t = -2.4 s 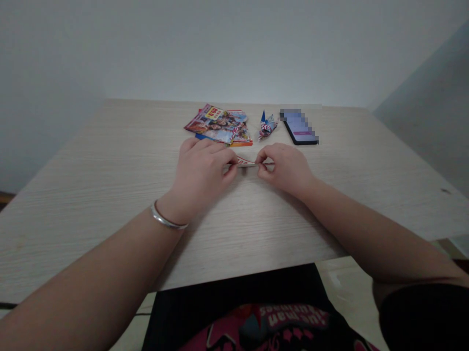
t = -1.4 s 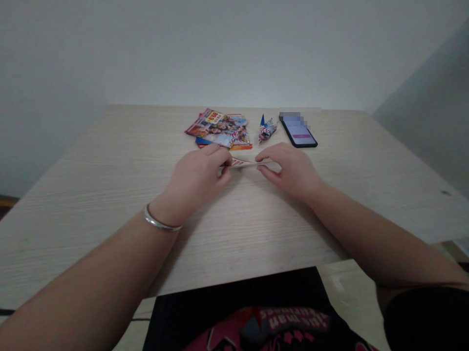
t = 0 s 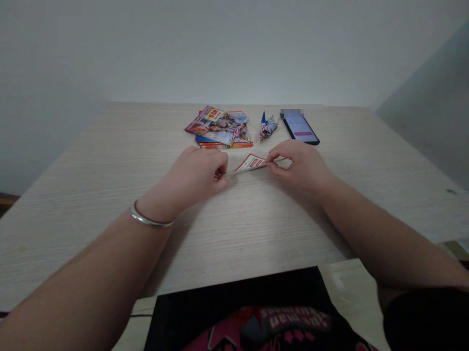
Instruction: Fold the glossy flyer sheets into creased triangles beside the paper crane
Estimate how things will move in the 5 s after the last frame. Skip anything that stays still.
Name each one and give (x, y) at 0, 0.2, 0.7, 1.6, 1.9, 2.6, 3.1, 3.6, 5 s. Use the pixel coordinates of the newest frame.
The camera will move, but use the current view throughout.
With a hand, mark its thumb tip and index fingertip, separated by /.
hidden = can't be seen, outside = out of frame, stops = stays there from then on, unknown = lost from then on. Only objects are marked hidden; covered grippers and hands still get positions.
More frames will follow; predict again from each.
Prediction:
glossy printed flyer sheet: (250, 164) (253, 164) (251, 171) (249, 180) (248, 171) (240, 168) (240, 170) (248, 163) (245, 166)
left hand: (220, 175)/(219, 178) (214, 178)/(213, 180) (223, 168)/(222, 166) (233, 169)/(236, 159) (234, 163)/(238, 158) (224, 172)/(222, 138) (224, 171)/(226, 149) (237, 176)/(234, 176) (237, 179)/(239, 176)
right hand: (270, 164)/(266, 165) (275, 162)/(271, 163) (269, 175)/(266, 175) (263, 167)/(262, 166) (269, 158)/(265, 162) (272, 177)/(268, 179) (267, 187)/(254, 181) (268, 168)/(270, 177) (256, 178)/(251, 178)

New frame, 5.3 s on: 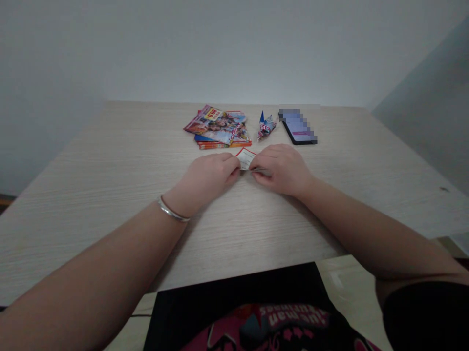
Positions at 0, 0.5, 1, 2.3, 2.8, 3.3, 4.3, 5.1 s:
left hand: (236, 169)/(233, 172) (246, 159)/(239, 166) (234, 159)/(230, 165) (237, 161)/(236, 166) (234, 167)/(234, 170) (223, 164)/(223, 167) (235, 180)/(232, 164) (228, 166)/(231, 149)
right hand: (253, 171)/(250, 170) (256, 159)/(253, 163) (265, 159)/(262, 161) (256, 160)/(251, 164) (253, 166)/(252, 170) (271, 164)/(267, 165) (265, 175)/(255, 152) (268, 166)/(263, 168)

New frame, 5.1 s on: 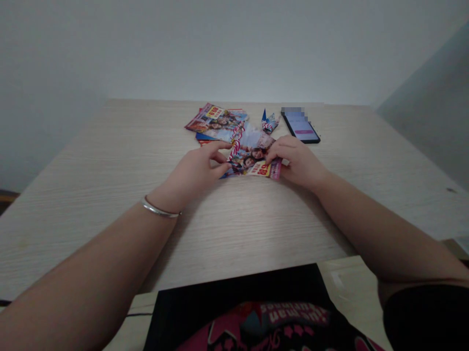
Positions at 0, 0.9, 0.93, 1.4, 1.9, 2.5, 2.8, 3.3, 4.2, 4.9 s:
glossy printed flyer sheet: (250, 155) (245, 161) (245, 161) (250, 162) (251, 161) (258, 160) (262, 160) (262, 160) (258, 161) (255, 161)
left hand: (228, 165)/(231, 147) (223, 168)/(225, 149) (223, 168)/(224, 151) (237, 178)/(236, 175) (236, 183)/(239, 177) (239, 183)/(240, 185) (239, 192)/(248, 181) (240, 193)/(248, 178) (238, 191)/(247, 177) (238, 196)/(246, 181)
right hand: (270, 164)/(264, 166) (261, 191)/(252, 191) (261, 190)/(253, 191) (264, 172)/(263, 179) (262, 167)/(268, 169) (266, 169)/(271, 171) (270, 170)/(275, 172) (271, 166)/(273, 168) (260, 169)/(264, 174) (256, 168)/(264, 170)

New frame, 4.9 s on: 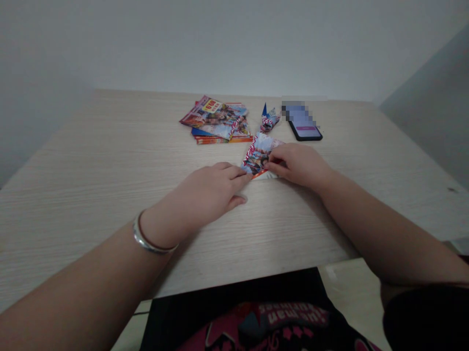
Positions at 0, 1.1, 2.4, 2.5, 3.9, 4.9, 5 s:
left hand: (244, 198)/(251, 180) (248, 210)/(262, 181) (246, 213)/(258, 185) (246, 213)/(257, 185) (243, 207)/(249, 188) (246, 197)/(240, 195) (244, 184)/(235, 188)

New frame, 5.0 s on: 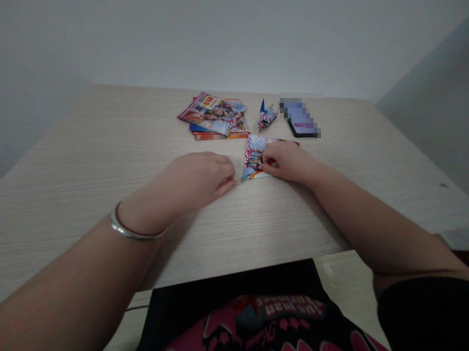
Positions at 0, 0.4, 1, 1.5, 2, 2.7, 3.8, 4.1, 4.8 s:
glossy printed flyer sheet: (259, 158) (258, 157) (249, 152) stops
left hand: (238, 181)/(230, 185) (242, 194)/(250, 182) (243, 198)/(246, 176) (247, 202)/(247, 178) (252, 198)/(252, 176) (253, 196)/(255, 172) (253, 195)/(256, 172) (253, 199)/(256, 171) (251, 201)/(254, 172)
right hand: (258, 166)/(267, 170) (259, 166)/(265, 169) (255, 161)/(257, 157) (263, 156)/(260, 141) (265, 153)/(270, 148) (265, 152)/(268, 148) (262, 165)/(271, 152) (272, 160)/(290, 156) (257, 158)/(263, 155)

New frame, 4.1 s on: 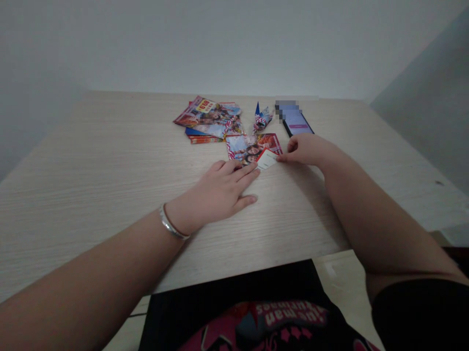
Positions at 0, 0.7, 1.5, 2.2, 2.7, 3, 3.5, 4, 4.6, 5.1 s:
left hand: (256, 200)/(257, 173) (254, 202)/(255, 174) (238, 195)/(240, 189) (244, 187)/(245, 185) (234, 185)/(245, 179) (242, 186)/(244, 177) (245, 165)/(240, 167) (246, 166)/(239, 173) (228, 158)/(230, 162) (238, 169)/(239, 170)
right hand: (273, 161)/(289, 158) (258, 160)/(264, 157) (251, 171)/(265, 156) (267, 167)/(262, 163) (267, 170)/(263, 167) (265, 170)/(261, 171) (258, 164)/(253, 162) (253, 168)/(250, 168) (282, 144)/(282, 146) (255, 160)/(254, 163)

